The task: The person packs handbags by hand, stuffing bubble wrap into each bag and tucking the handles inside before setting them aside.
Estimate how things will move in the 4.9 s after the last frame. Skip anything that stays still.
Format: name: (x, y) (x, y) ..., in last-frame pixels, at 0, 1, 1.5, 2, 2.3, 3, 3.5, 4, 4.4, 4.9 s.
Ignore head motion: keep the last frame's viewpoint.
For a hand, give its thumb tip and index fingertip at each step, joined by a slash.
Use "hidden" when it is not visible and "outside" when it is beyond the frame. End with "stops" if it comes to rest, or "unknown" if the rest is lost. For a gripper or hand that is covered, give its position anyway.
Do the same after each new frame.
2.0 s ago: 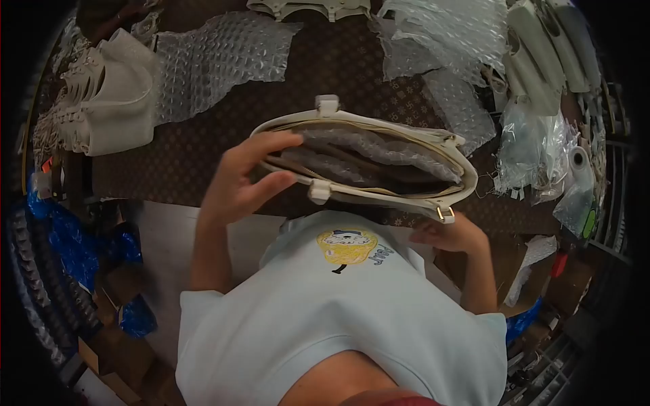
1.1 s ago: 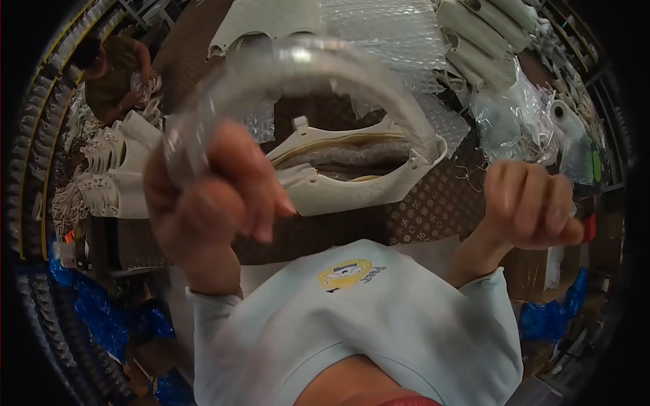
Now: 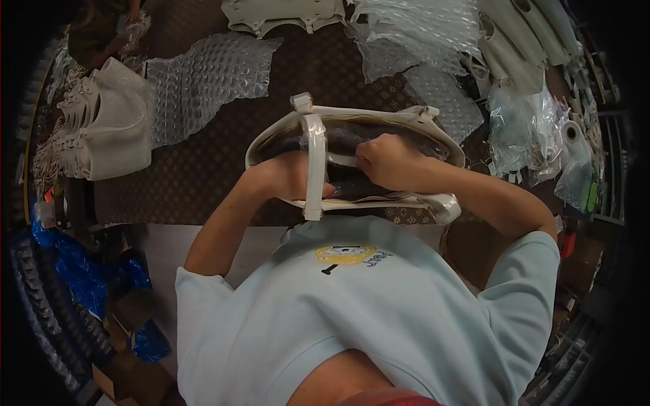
cream handbag: (353, 164) (349, 155) (355, 152) (355, 159) (329, 191) (350, 156) (348, 148) (345, 149) (346, 145) (298, 140)
left hand: (327, 191)/(321, 182) (323, 223)/(336, 168) (319, 213)/(327, 173) (286, 4)/outside unknown
right hand: (366, 164)/(372, 165) (441, 208)/(394, 166) (493, 134)/(442, 135) outside (500, 120)/(415, 86) (369, 132)/(367, 127) (350, 147)/(341, 138) (339, 143)/(336, 145) (346, 154)/(325, 146) (241, 181)/(230, 188)

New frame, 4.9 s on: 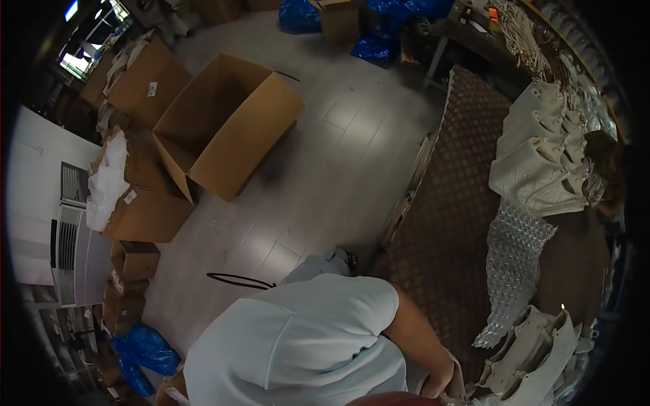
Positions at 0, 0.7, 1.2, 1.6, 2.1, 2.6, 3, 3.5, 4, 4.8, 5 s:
cream handbag: (442, 378) (407, 392) (411, 394) (412, 395) (414, 396) outside outside (547, 372) (546, 377) stops
cream handbag: (543, 191) (543, 191) (543, 191) (543, 191) (543, 191) (543, 191) (543, 191) (543, 191) (543, 191) (590, 253) (500, 354)
left hand: (432, 398)/(430, 386) (425, 383)/(423, 371) (426, 392)/(428, 384) (425, 393)/(428, 383) (430, 387)/(437, 383) (456, 374)/(467, 377) (552, 377)/(567, 364) (581, 337)/(576, 335) (572, 278)/(591, 257) (587, 252)/(585, 252) (520, 352)/(518, 353)
right hand: (440, 307)/(440, 290) (386, 399)/(381, 402) (401, 405)/(399, 395) outside outside outside outside outside/(531, 405) outside outside outside

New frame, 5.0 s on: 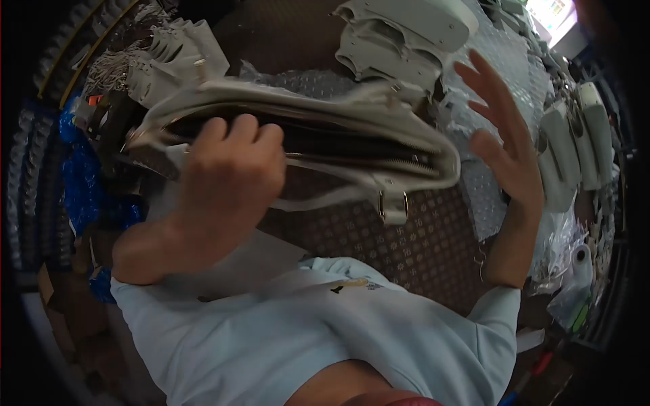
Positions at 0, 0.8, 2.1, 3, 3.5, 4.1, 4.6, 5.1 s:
cream handbag: (305, 142) (408, 199) (429, 180) (429, 180) (394, 172) (420, 198) stops
bubble wrap sheet: (300, 83) (303, 113) (290, 194) (378, 178) (460, 172) (496, 151) (400, 182) (415, 196)
left hand: (252, 152)/(251, 157) (314, 154)/(307, 115) (262, 209)/(254, 205) (313, 174)/(339, 145) (425, 141)/(435, 144) (414, 200)/(401, 194) (411, 205)/(412, 202) (405, 199)/(407, 187)
right hand: (466, 135)/(471, 63) (464, 207)/(463, 196) (347, 219)/(344, 183) (408, 214)/(411, 164) (525, 191)/(515, 178) (514, 197)/(502, 183) (464, 204)/(456, 199) (422, 217)/(418, 201)

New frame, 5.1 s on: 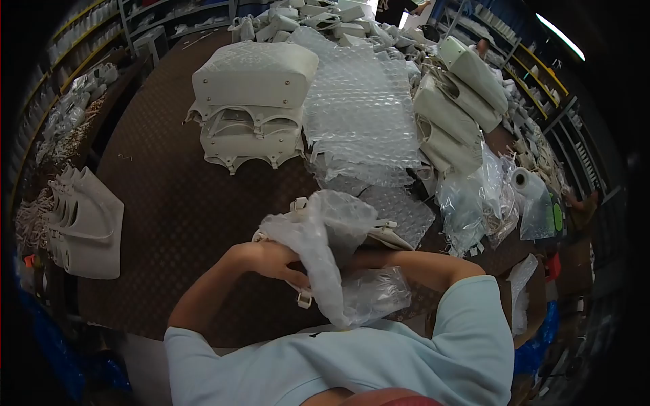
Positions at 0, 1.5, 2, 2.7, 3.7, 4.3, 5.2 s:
cream handbag: (330, 259) (346, 268) (343, 265) (346, 258) (314, 270) (318, 283) (323, 277)
bubble wrap sheet: (330, 254) (345, 270) (334, 263) (339, 279) (331, 285) (356, 290) (326, 285)
left hand: (310, 279)/(311, 262) (291, 255)/(296, 218) (283, 249)/(285, 225) (291, 235)/(286, 210) (275, 246)/(272, 234) (305, 293)/(305, 271) (271, 295)/(287, 288)
right hand: (346, 268)/(336, 256) (327, 255)/(325, 246) (326, 233)/(311, 238) (311, 239)/(305, 236) (271, 285)/(259, 271) (327, 274)/(317, 263) (378, 267)/(352, 264)

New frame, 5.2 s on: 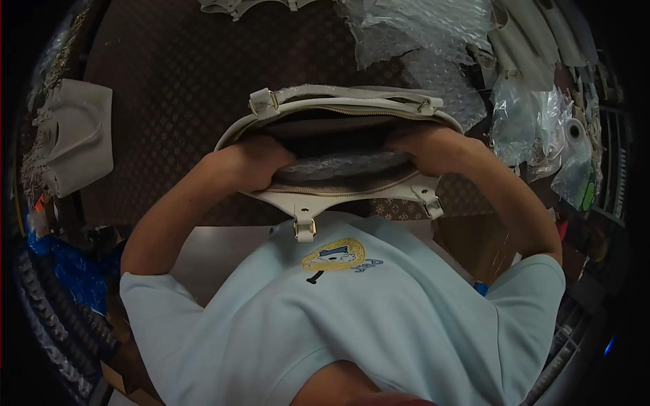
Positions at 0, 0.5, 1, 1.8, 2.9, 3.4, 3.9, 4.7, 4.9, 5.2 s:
cream handbag: (340, 154) (329, 144) (345, 119) (345, 119) (350, 197) (350, 149) (349, 125) (348, 119) (350, 121) (342, 122)
bubble wrap sheet: (343, 166) (337, 151) (358, 125) (358, 125) hidden (351, 149) (358, 127) (380, 123) (379, 125) hidden
bubble wrap sheet: (427, 20) (427, 20) (427, 20) (370, 24) (358, 111) (434, 32) (400, 31) (391, 16) (384, 15) (383, 33)
left hand: (266, 174)/(290, 163) (295, 201)/(293, 142) (222, 78)/(244, 57) outside (280, 255)/(292, 217) (275, 129)/(276, 105) (314, 152)/(316, 103) (363, 149)/(351, 103) (363, 154)/(350, 115) (342, 195)/(309, 169)
right hand: (415, 156)/(382, 142) (412, 152)/(390, 124) outside (403, 104)/(411, 88) (461, 202)/(457, 154) (509, 211)/(545, 189) (384, 100)/(373, 66) (371, 81)/(359, 48) (364, 94)/(353, 62) (338, 106)/(335, 91)

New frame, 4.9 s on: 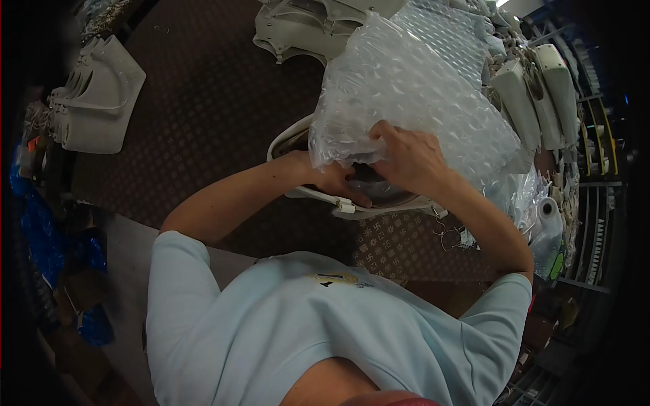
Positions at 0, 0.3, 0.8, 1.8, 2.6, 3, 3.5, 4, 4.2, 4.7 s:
cream handbag: (355, 181) (352, 180) (356, 165) (359, 173) (357, 177) (358, 176) (356, 174) (355, 177) (356, 173) (364, 176)
bubble wrap sheet: (378, 189) hidden hidden (374, 204) (369, 209) (371, 209) (380, 204) (374, 209) (375, 206) (383, 202)
bubble wrap sheet: (406, 101) (401, 115) (368, 129) (366, 160) (355, 162) (358, 165) (356, 154) (361, 161) (363, 159) (370, 171)
left hand: (368, 207)/(360, 175) (353, 232)/(323, 210) (347, 233)/(322, 206) (347, 222)/(326, 199) (344, 225)/(326, 200) (347, 224)/(327, 200) (341, 209)/(320, 188) (330, 221)/(312, 199) (333, 220)/(311, 197) (357, 183)/(344, 186)
right hand: (380, 160)/(378, 135) (354, 166)/(354, 153) (315, 162)/(300, 150) (369, 178)/(367, 173) (321, 177)/(311, 169) (321, 173)/(311, 169) (325, 175)/(313, 174) (312, 174)/(297, 157) (313, 168)/(303, 155) (429, 194)/(419, 177)

